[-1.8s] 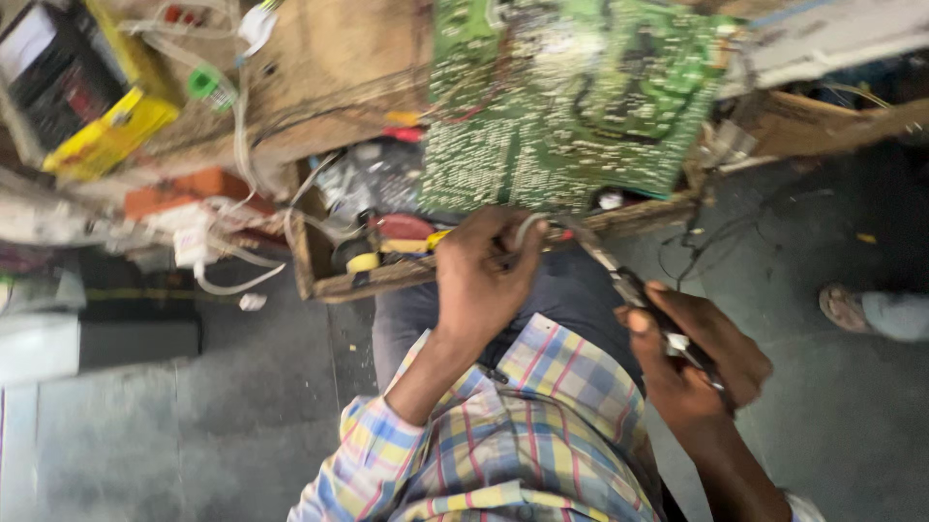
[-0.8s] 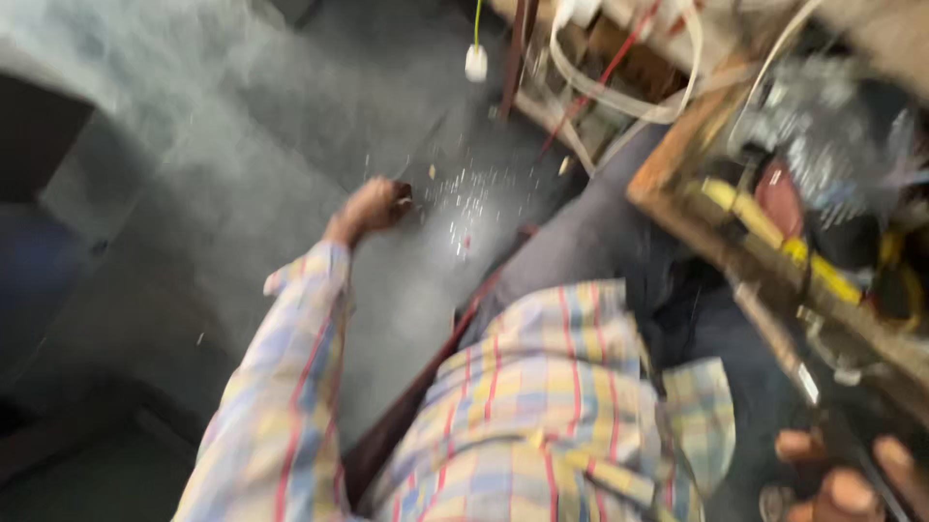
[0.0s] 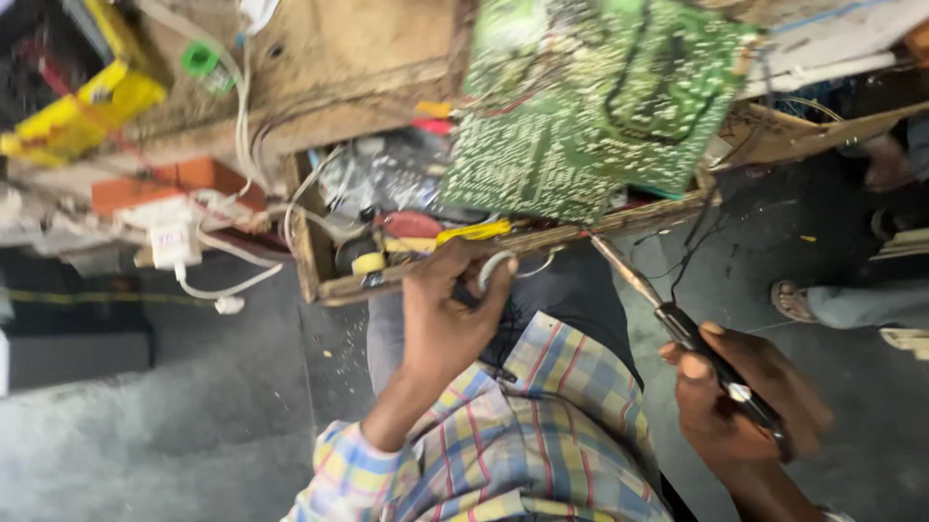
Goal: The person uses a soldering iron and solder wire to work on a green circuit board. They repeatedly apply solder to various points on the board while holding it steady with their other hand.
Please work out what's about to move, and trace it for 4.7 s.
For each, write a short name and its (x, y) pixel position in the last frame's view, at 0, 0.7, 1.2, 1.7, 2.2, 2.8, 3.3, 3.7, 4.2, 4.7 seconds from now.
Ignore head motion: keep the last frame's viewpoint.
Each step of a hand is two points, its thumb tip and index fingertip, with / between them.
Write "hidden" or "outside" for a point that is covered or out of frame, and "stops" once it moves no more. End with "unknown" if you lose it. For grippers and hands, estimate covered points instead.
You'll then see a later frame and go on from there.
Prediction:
small coil of solder wire: (495, 270) (569, 248) stops
left hand: (505, 265)/(497, 256) (585, 235)/(573, 237) (586, 231)/(573, 233) (588, 235)/(576, 237) stops
right hand: (691, 348)/(708, 325) (664, 348)/(695, 324) (655, 345)/(687, 319) (658, 338)/(689, 312) (673, 330)/(703, 303) (659, 336)/(692, 307) (674, 328)/(698, 300) stops

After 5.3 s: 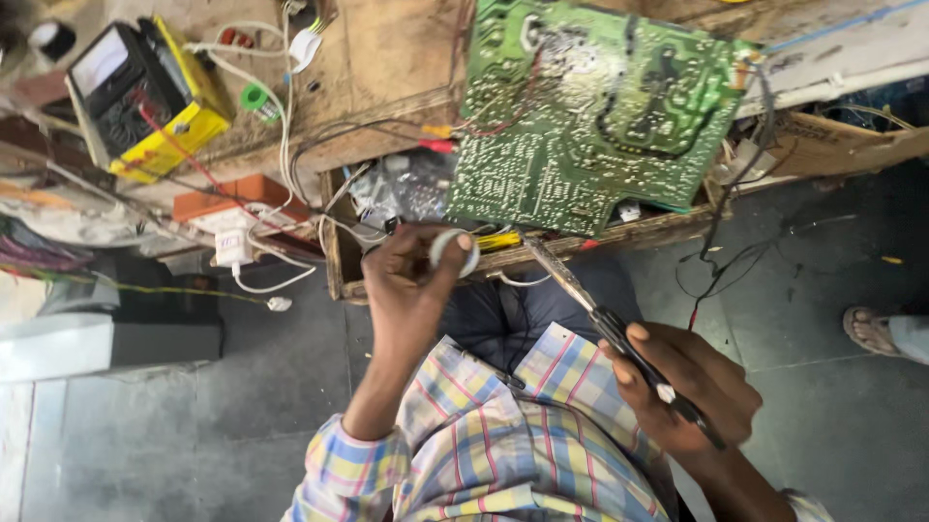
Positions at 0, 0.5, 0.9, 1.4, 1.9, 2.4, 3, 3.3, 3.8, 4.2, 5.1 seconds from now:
black-handled soldering iron: (611, 328) (582, 315) (668, 292) outside outside outside (684, 322) (648, 327) (633, 316) (629, 312) (636, 300)
small coil of solder wire: (454, 252) (431, 269) (510, 218) outside outside outside (537, 244) stops
left hand: (462, 243)/(458, 237) (440, 263)/(437, 259) (532, 210)/(528, 196) outside outside outside (552, 229)/(546, 223) (555, 233)/(547, 231) (550, 230)/(542, 228) stops
right hand: (620, 359)/(644, 329) (578, 338)/(591, 305) (687, 321)/(709, 292) outside outside outside (701, 349)/(726, 322) (641, 344)/(670, 318) (627, 333)/(652, 306) (623, 329)/(646, 302) (628, 319)/(654, 289)

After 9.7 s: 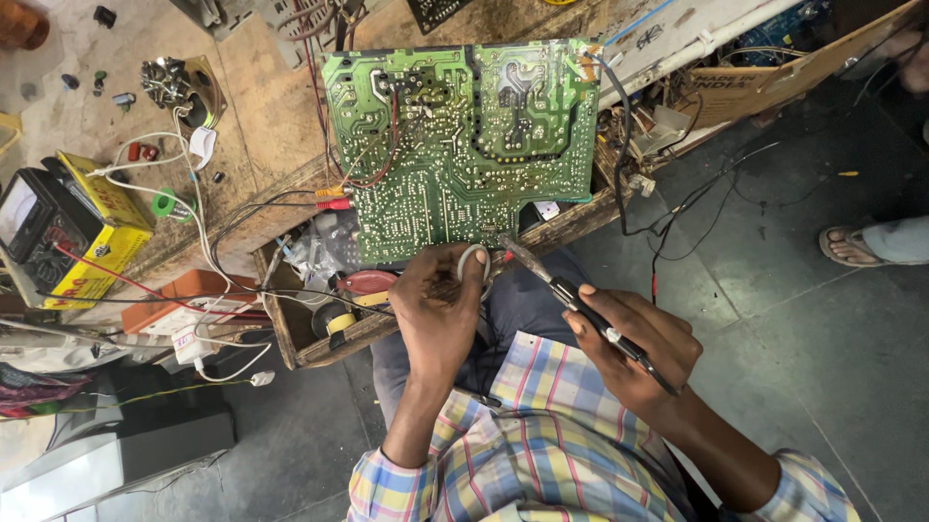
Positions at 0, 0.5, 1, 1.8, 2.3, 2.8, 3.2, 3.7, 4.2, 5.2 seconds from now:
black-handled soldering iron: (573, 300) (572, 303) (572, 302) (574, 304) (575, 302) (574, 307) (572, 304) (570, 306) (569, 302) (568, 319)
small coil of solder wire: (473, 264) (473, 265) (473, 266) (475, 266) (474, 267) (473, 268) (472, 267) (472, 267) (471, 267) (473, 289)
left hand: (477, 254)/(469, 251) (478, 256)/(470, 253) (478, 255)/(470, 253) (479, 257)/(471, 253) (479, 256)/(471, 253) (477, 257)/(470, 254) (476, 257)/(469, 254) (475, 257)/(468, 254) (474, 258)/(467, 255) (469, 289)/(459, 274)
right hand: (570, 316)/(585, 287) (569, 320)/(584, 289) (570, 319)/(586, 289) (573, 320)/(585, 290) (573, 319)/(586, 289) (572, 322)/(585, 290) (571, 322)/(584, 291) (568, 322)/(581, 290) (567, 317)/(579, 288) (524, 348)/(522, 323)

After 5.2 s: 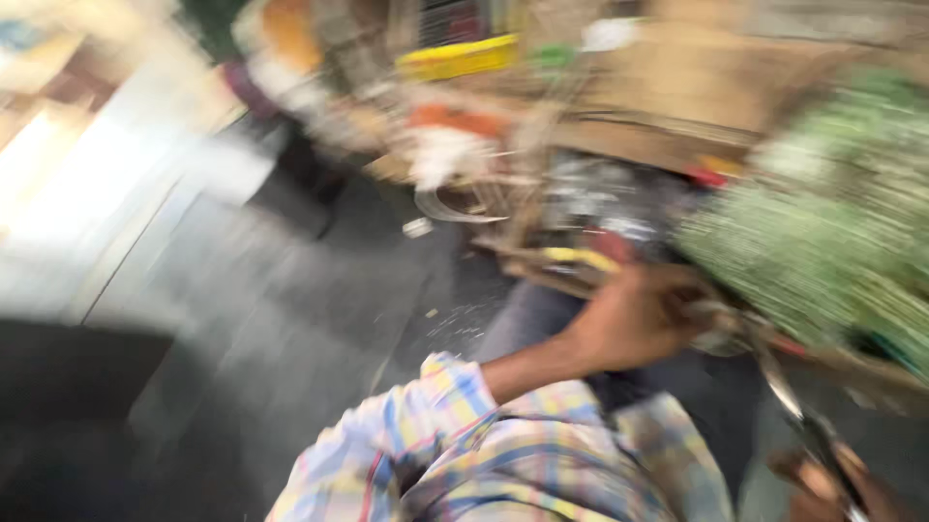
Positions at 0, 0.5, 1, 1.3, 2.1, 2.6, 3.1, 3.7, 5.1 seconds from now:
black-handled soldering iron: (813, 435) (740, 398) (679, 367) (839, 455) outside (904, 454) (897, 449) (908, 454) (900, 447)
small coil of solder wire: (714, 325) (461, 340) (426, 329) (458, 309) (790, 314) stops
left hand: (713, 322)/(709, 301) (457, 341)/(464, 329) (434, 336)/(432, 329) (469, 312)/(470, 300) (811, 313)/(798, 307) (810, 313)/(795, 306) stops

